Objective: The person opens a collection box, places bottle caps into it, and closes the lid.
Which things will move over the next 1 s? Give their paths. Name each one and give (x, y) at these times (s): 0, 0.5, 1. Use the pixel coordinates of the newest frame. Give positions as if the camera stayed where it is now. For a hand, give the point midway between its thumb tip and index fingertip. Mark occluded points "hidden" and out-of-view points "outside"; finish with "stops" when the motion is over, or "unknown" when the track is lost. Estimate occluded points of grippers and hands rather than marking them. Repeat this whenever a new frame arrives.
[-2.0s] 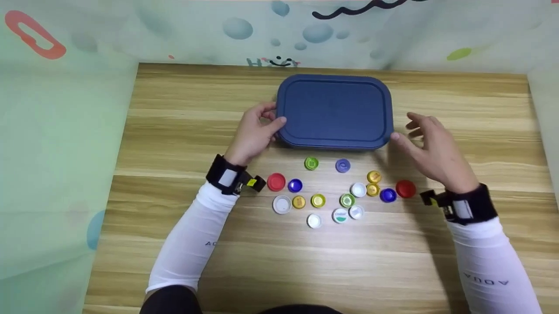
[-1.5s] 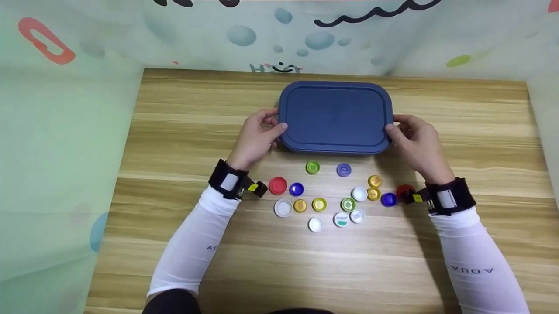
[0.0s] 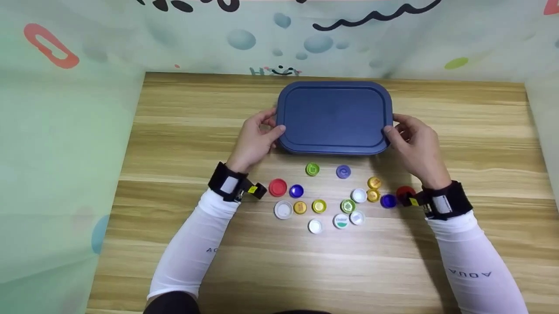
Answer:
dark blue box lid: (335, 118) (334, 115) (349, 106)
right hand: (386, 115) (387, 114) (407, 105)

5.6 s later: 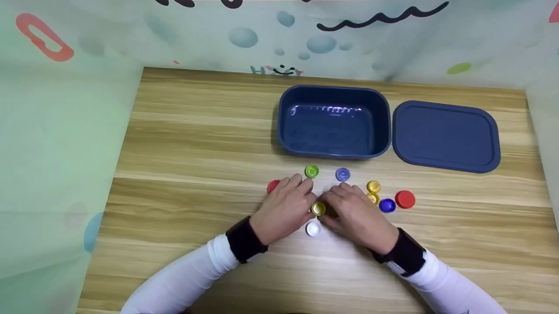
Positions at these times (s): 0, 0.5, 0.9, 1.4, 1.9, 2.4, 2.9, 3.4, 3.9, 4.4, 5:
yellow bottle cap: (319, 208) (324, 185) (331, 147) (328, 111) stops
green bottle cap: (312, 172) (312, 172) (312, 172) (312, 172) (312, 172) (312, 172) (312, 172) (312, 175) (315, 180) (319, 175) (328, 141)
left hand: (311, 201) (319, 179) (326, 140) (322, 109) (320, 107) (317, 149) (308, 167) (304, 169) (306, 174) (313, 167) (322, 137)
right hand: (318, 204) (324, 181) (330, 142) (330, 108) (332, 109) (328, 143) (314, 167) (316, 170) (316, 176) (320, 170) (329, 137)

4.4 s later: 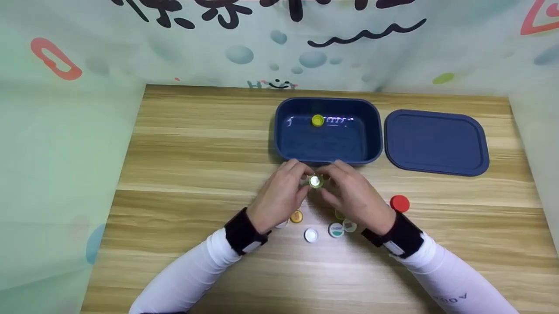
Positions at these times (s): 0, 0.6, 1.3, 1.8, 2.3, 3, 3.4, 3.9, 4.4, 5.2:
green bottle cap: (315, 181) (323, 149) (316, 136) (313, 139) stops
light purple bottle cap: (338, 181) (338, 181) (338, 181) (338, 181) (338, 181) (338, 182) (339, 180) (345, 153) (346, 130) (337, 131)
left hand: (309, 175) (317, 145) (312, 132) (321, 152) (330, 175) (330, 179) (335, 175) (339, 148) (339, 127) (339, 128)
right hand: (315, 176) (323, 145) (326, 126) (339, 141) (345, 177) (341, 178) (340, 174) (347, 146) (345, 125) (353, 132)

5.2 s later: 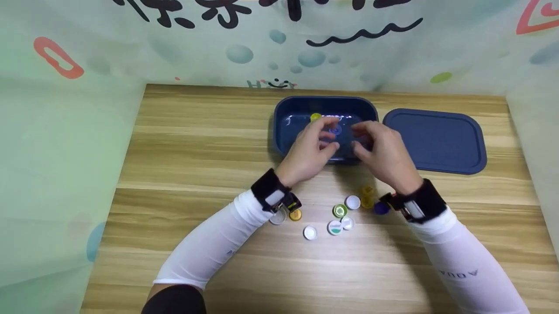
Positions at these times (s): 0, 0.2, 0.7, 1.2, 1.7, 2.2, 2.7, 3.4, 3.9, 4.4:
white bottle cap: (353, 202) (353, 202) (353, 202) (352, 200) (355, 177) (349, 143) (335, 133) (331, 152) stops
left hand: (337, 127) (345, 150) (344, 184) (345, 190) (349, 168) (338, 138) (328, 128) (341, 163) (337, 196) (332, 203)
right hand: (351, 130) (353, 150) (356, 193) (353, 194) (356, 174) (351, 138) (341, 129) (346, 156) (343, 197) (339, 205)

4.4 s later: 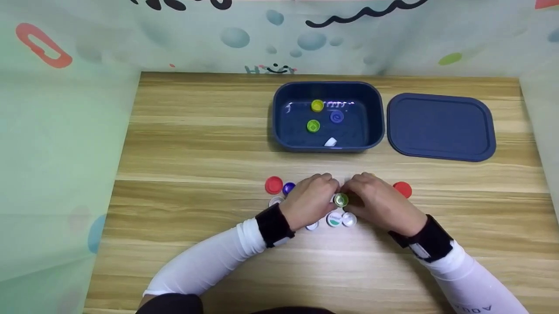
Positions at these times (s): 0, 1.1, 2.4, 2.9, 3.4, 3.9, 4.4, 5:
green bottle cap: (341, 200) (325, 145) (298, 118) stops
red bottle cap: (273, 185) (273, 185) (273, 185) (273, 185) (273, 185) (274, 185) (274, 176) (304, 141)
left hand: (334, 192) (320, 140) (288, 102) (279, 128) (266, 168) (268, 180) (266, 170) (296, 134)
right hand: (341, 195) (326, 141) (310, 110) (292, 149) (278, 173) (275, 179) (274, 171) (305, 135)

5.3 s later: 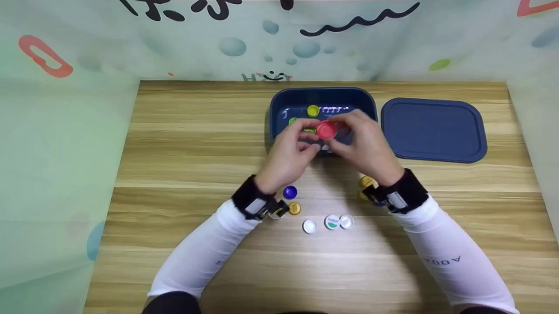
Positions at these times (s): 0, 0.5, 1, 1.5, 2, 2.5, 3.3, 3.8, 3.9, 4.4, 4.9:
red bottle cap: (327, 130) (349, 121) (351, 131) stops
dark blue bottle cap: (290, 192) (290, 192) (290, 192) (290, 192) (290, 192) (289, 191) (303, 162) (327, 132) (330, 129) (316, 138) (302, 147)
left hand: (318, 128) (343, 120) (334, 120) (315, 154) (284, 176) (284, 185) (297, 157) (320, 127) (322, 124) (316, 121) (299, 146)
right hand: (326, 125) (354, 116) (353, 122) (318, 155) (297, 180) (290, 185) (306, 157) (329, 127) (332, 124) (339, 120) (312, 151)

